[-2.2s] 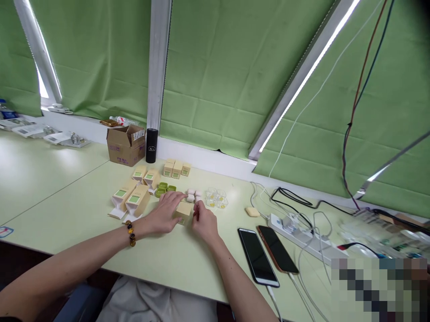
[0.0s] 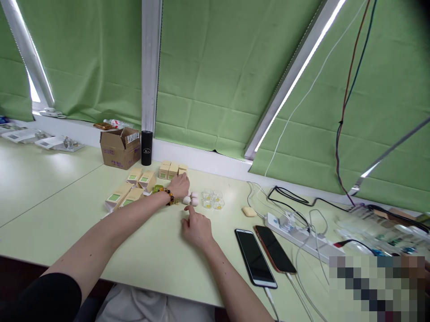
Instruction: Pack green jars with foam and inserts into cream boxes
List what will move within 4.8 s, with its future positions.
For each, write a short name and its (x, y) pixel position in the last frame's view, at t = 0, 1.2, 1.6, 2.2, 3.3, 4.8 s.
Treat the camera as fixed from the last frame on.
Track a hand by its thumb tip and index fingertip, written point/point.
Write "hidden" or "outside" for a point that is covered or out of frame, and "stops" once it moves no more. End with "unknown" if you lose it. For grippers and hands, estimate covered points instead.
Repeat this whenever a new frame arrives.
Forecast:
small green jar: (165, 199) (165, 199) (165, 199) (165, 199) hidden (175, 197)
right hand: (187, 221)/(186, 211) (187, 221)/(186, 211) (186, 221)/(186, 211) (187, 221)/(186, 211) (186, 221)/(186, 211) (191, 203)/(190, 204)

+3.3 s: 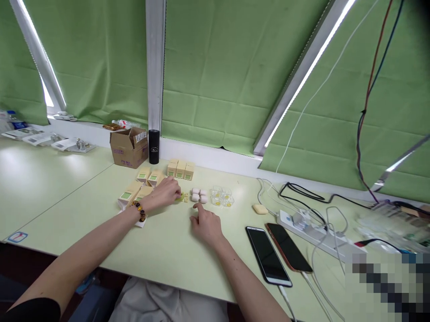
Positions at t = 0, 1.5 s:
left hand: (184, 196)/(176, 198) (183, 190)/(185, 186)
right hand: (195, 218)/(195, 208) (200, 201)/(199, 201)

